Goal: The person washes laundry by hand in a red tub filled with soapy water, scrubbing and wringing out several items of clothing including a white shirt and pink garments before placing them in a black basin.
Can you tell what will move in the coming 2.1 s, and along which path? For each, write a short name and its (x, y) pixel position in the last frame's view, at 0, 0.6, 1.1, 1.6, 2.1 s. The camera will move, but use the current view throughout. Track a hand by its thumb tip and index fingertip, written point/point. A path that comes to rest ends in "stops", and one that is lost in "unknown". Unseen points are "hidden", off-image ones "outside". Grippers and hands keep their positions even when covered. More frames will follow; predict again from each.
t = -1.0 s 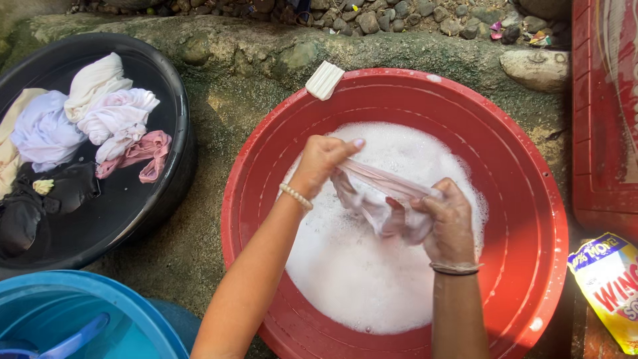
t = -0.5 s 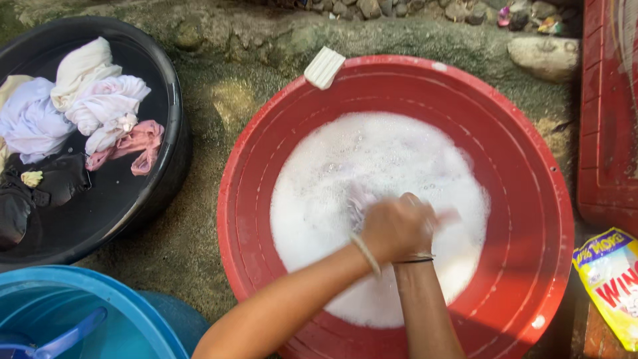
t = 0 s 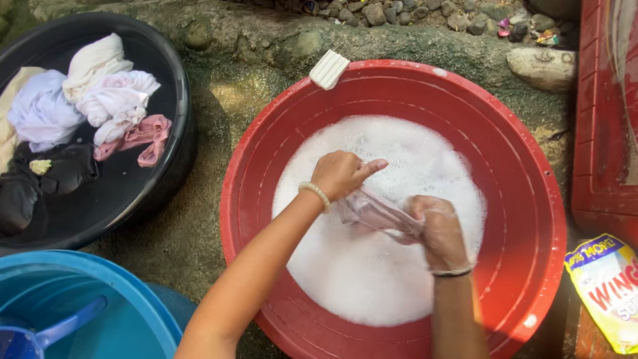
pale pink garment: (379, 212) (398, 204) (389, 208) (392, 213) (387, 209)
left hand: (384, 164)/(353, 186) (400, 153)/(383, 193) (385, 184)/(379, 180) (405, 179)/(379, 195) (399, 160)/(369, 185)
right hand: (419, 215)/(419, 224) (423, 194)/(414, 193) (403, 197)/(402, 192) (395, 197)/(394, 195) (406, 207)/(392, 192)

